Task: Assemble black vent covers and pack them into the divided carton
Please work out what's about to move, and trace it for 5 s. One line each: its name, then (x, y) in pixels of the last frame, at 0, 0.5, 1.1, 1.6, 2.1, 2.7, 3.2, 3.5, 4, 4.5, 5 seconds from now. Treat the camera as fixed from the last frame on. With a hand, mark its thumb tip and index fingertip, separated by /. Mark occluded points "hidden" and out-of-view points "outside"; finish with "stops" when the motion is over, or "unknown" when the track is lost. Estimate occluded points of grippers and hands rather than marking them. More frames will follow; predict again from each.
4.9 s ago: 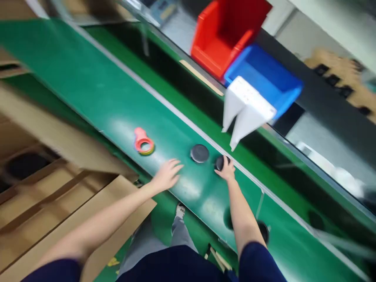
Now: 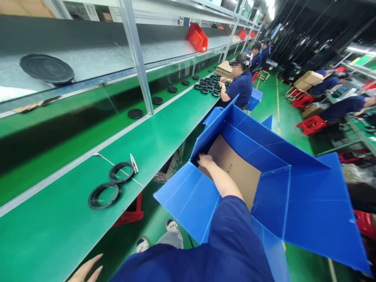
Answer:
black louvered vent cover: (135, 114) (135, 114) (135, 114) (135, 114) (135, 114) (135, 114) (113, 127) (40, 172) outside outside outside
black plastic ring: (105, 196) (105, 196) (105, 196) (105, 196) (105, 199) (25, 248) (25, 236) (28, 241) stops
brown cardboard sheet: (234, 172) (252, 173) outside (168, 124) (171, 132) stops
right hand: (197, 159)/(200, 155) (257, 187)/(253, 181) unknown

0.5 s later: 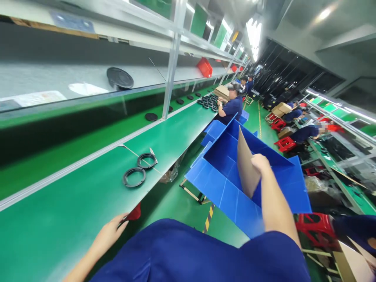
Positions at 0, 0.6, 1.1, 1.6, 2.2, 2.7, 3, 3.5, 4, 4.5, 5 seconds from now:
black louvered vent cover: (151, 117) (151, 117) (151, 117) (151, 117) (151, 117) (133, 123) (89, 148) (52, 178) (35, 203) (38, 205) (51, 200)
black plastic ring: (134, 178) (134, 178) (134, 178) (133, 180) (66, 217) (72, 207) stops
brown cardboard sheet: (247, 164) (250, 63) (183, 126) (181, 133) stops
left hand: (127, 221)/(130, 216) (106, 234)/(113, 229) (82, 238)/(86, 237) (141, 180)/(140, 172) (91, 200)/(96, 199) (80, 170)/(80, 175) (80, 142)/(67, 145) (1, 178)/(22, 168) outside outside outside/(23, 186)
right hand: (254, 160)/(251, 160) (261, 140)/(254, 129) (181, 137)/(180, 134) (157, 149)/(157, 144) (132, 121)/(134, 122) (129, 120)/(131, 122) (98, 141)/(108, 144) (50, 179)/(58, 185) (30, 185)/(55, 197) (39, 176)/(56, 187) (44, 169)/(32, 175)

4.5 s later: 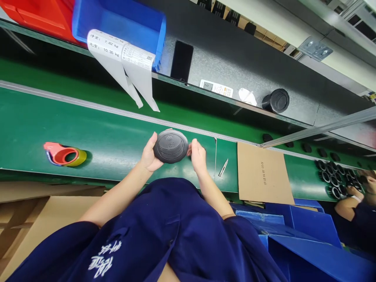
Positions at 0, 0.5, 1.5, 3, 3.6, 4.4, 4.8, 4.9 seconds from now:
black louvered vent cover: (172, 146) (177, 149) (181, 149) (181, 144) (198, 150) stops
black louvered vent cover: (267, 138) (267, 138) (267, 138) (267, 138) (267, 138) (267, 138) (255, 131) (239, 127)
left hand: (158, 131)/(172, 132) (166, 135)/(180, 135) (173, 137)/(187, 142) (175, 132)/(188, 136) (179, 148)/(182, 150) unknown
right hand: (189, 140)/(185, 148) (194, 138)/(186, 133) (189, 152)/(184, 143) (190, 153)/(183, 142) (191, 157)/(199, 142) (255, 127)/(253, 127) (258, 127)/(257, 128) (245, 127)/(247, 127)

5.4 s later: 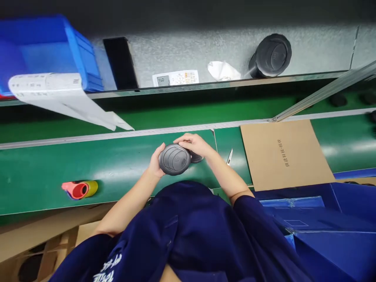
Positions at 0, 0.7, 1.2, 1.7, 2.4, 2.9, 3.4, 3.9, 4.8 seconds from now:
black louvered vent cover: (175, 159) (148, 174) (127, 181) (124, 172) (132, 175) (143, 176) (154, 181) (164, 160) (165, 172)
left hand: (165, 141)/(182, 143) (125, 167)/(149, 150) (86, 182)/(122, 154) unknown
right hand: (179, 145)/(175, 142) (153, 162)/(153, 162) (166, 160)/(165, 155) (117, 231)/(97, 219) (143, 175)/(139, 161) (155, 162)/(146, 157) (148, 196)/(147, 171) (156, 170)/(157, 151) (195, 163)/(192, 147)

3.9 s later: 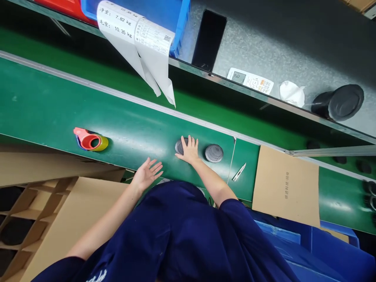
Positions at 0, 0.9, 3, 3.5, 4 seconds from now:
black louvered vent cover: (184, 146) (181, 160) hidden hidden hidden
silver utility knife: (239, 172) hidden hidden (258, 182) outside
left hand: (150, 158)/(157, 160) (189, 170)/(183, 151) unknown
right hand: (176, 154)/(183, 136) (209, 161)/(212, 145) unknown

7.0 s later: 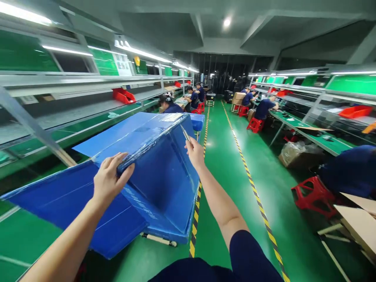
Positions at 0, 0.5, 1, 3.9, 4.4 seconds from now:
blue corrugated plastic box: (141, 180) (149, 176) hidden hidden hidden
silver utility knife: (186, 136) (173, 134) (182, 158) (193, 181) (186, 223)
right hand: (183, 140)/(182, 138) (182, 143)/(174, 132) (192, 167)/(185, 158) (194, 184)/(190, 183) (187, 222)/(184, 223)

